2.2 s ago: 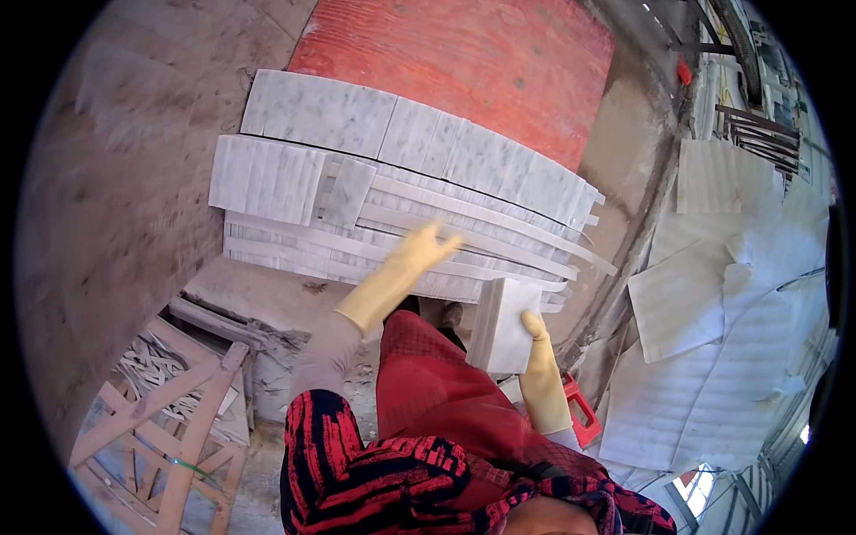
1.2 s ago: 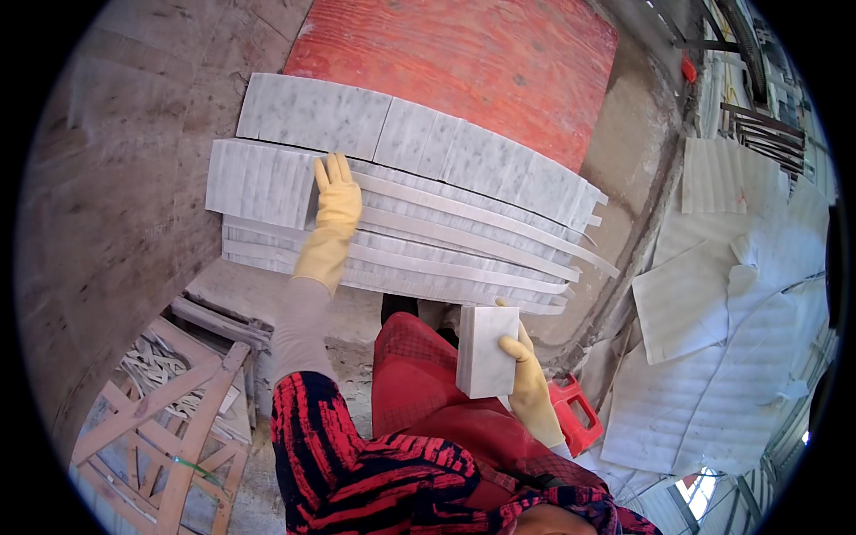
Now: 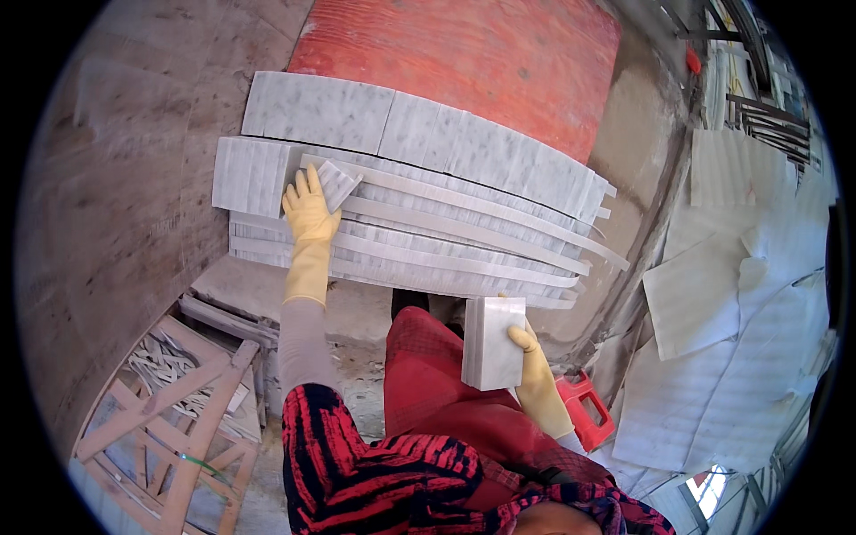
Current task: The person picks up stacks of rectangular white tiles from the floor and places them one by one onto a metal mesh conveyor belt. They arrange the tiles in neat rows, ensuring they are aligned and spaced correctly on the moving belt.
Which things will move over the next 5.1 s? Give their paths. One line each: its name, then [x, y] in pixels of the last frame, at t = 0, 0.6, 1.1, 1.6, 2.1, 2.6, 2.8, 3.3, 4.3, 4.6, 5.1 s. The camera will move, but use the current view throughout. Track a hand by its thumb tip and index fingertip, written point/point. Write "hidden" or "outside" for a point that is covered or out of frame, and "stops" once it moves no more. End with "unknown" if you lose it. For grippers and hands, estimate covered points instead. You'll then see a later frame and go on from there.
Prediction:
stack of white marble tiles: [494, 342] [536, 360] [546, 385] [519, 372] [521, 367] [512, 376] [525, 391] [585, 434] [700, 360] [734, 299] [779, 180]
stack of white marble tiles: [328, 185] [391, 220] [393, 224] [387, 220] [351, 241] [364, 266] [429, 304] [607, 439] [754, 349] [777, 289] [801, 172]
left hand: [332, 208]/[310, 164] [370, 231]/[356, 215] [393, 231]/[349, 216] [394, 235]/[360, 214] [365, 241]/[311, 236] [371, 265]/[341, 249] [428, 304]/[419, 278] [612, 439]/[610, 408] [759, 343]/[750, 326] [780, 283]/[771, 264] [804, 168]/[789, 143]
right hand: [512, 329]/[502, 301] [569, 360]/[545, 338] [573, 383]/[554, 367] [546, 366]/[526, 354] [547, 362]/[528, 349] [541, 372]/[519, 356] [557, 393]/[535, 372] [604, 449]/[601, 424] [711, 368]/[706, 348] [745, 309]/[739, 290] [790, 186]/[779, 169]

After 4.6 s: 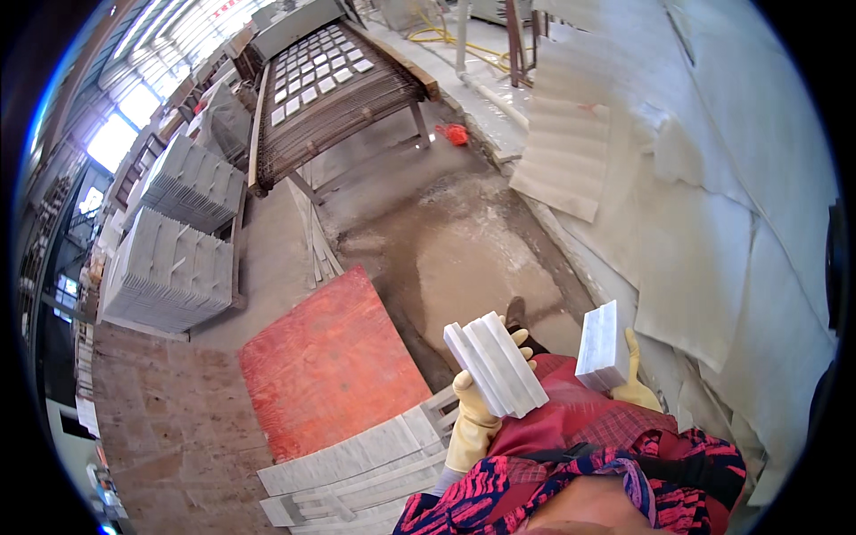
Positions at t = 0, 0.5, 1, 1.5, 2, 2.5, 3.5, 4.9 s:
stack of white marble tiles: [602, 346] [462, 169] [352, 118] [327, 118] [326, 121] [317, 103] stops
stack of white marble tiles: [495, 365] [376, 216] [304, 152] [291, 152] [291, 149] [295, 144] [291, 133] [285, 154]
left hand: [468, 370]/[499, 322] [347, 222]/[366, 202] [285, 155]/[301, 150] [271, 152]/[288, 157] [273, 150]/[289, 153] [278, 148]/[291, 147] [279, 139]/[294, 145] [270, 159]/[286, 157]
right hand: [626, 334]/[598, 328] [473, 149]/[458, 165] [351, 107]/[353, 118] [323, 113]/[333, 110] [323, 118]/[336, 107] [317, 107]/[322, 103] [291, 116]/[295, 132] [277, 125]/[285, 133]

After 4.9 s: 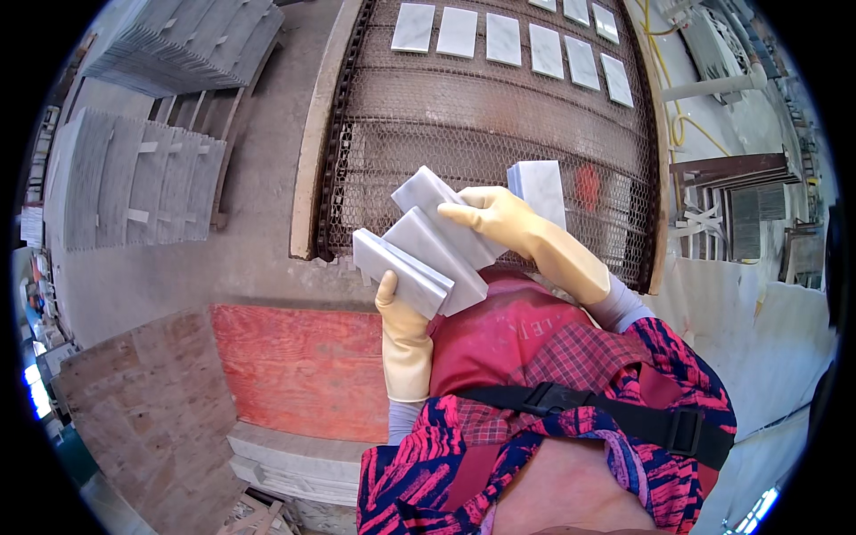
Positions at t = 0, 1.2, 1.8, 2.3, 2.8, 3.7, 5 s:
stack of white marble tiles: [417, 263] [384, 273] [388, 277] [399, 256] [425, 252] [381, 217] [387, 213]
white marble tile: [439, 207] [405, 103] stops
left hand: [384, 272]/[409, 243] [359, 287]/[377, 257] [364, 287]/[379, 259] [378, 265]/[407, 224] [396, 248]/[420, 224] [376, 199]/[356, 191] [505, 195]/[476, 161]
right hand: [441, 211]/[442, 216] [417, 234]/[410, 219] [455, 119]/[455, 123] [427, 260]/[423, 251] [453, 244]/[443, 241] [464, 216]/[457, 222] [567, 213]/[566, 192]

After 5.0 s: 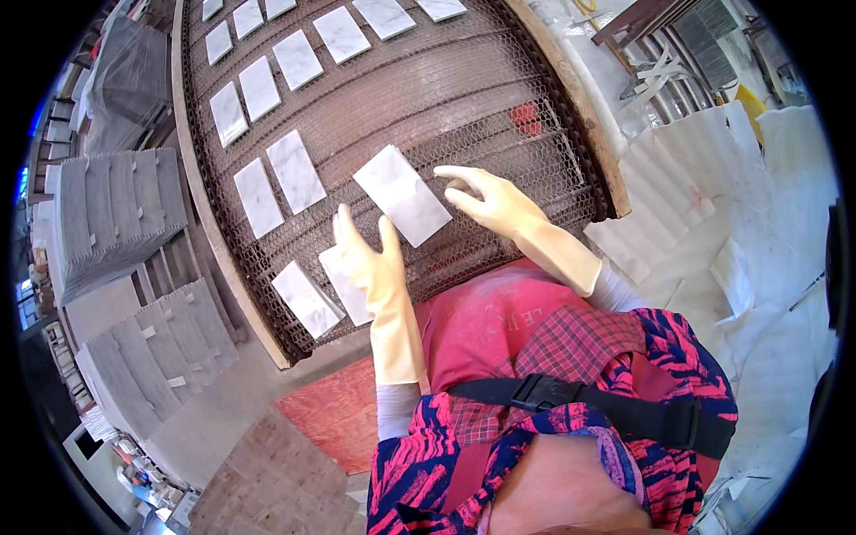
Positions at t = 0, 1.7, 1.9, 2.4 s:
stack of white marble tiles: [401, 195] [399, 234] [393, 245] [372, 308]
white marble tile: hidden hidden [403, 202] [341, 141]
left hand: [383, 220]/[338, 210] [368, 245]/[381, 213] [365, 264]/[379, 229] [344, 323]/[370, 267]
right hand: [450, 198]/[441, 172] [408, 236]/[412, 216] [408, 225]/[417, 206] [333, 127]/[350, 123]

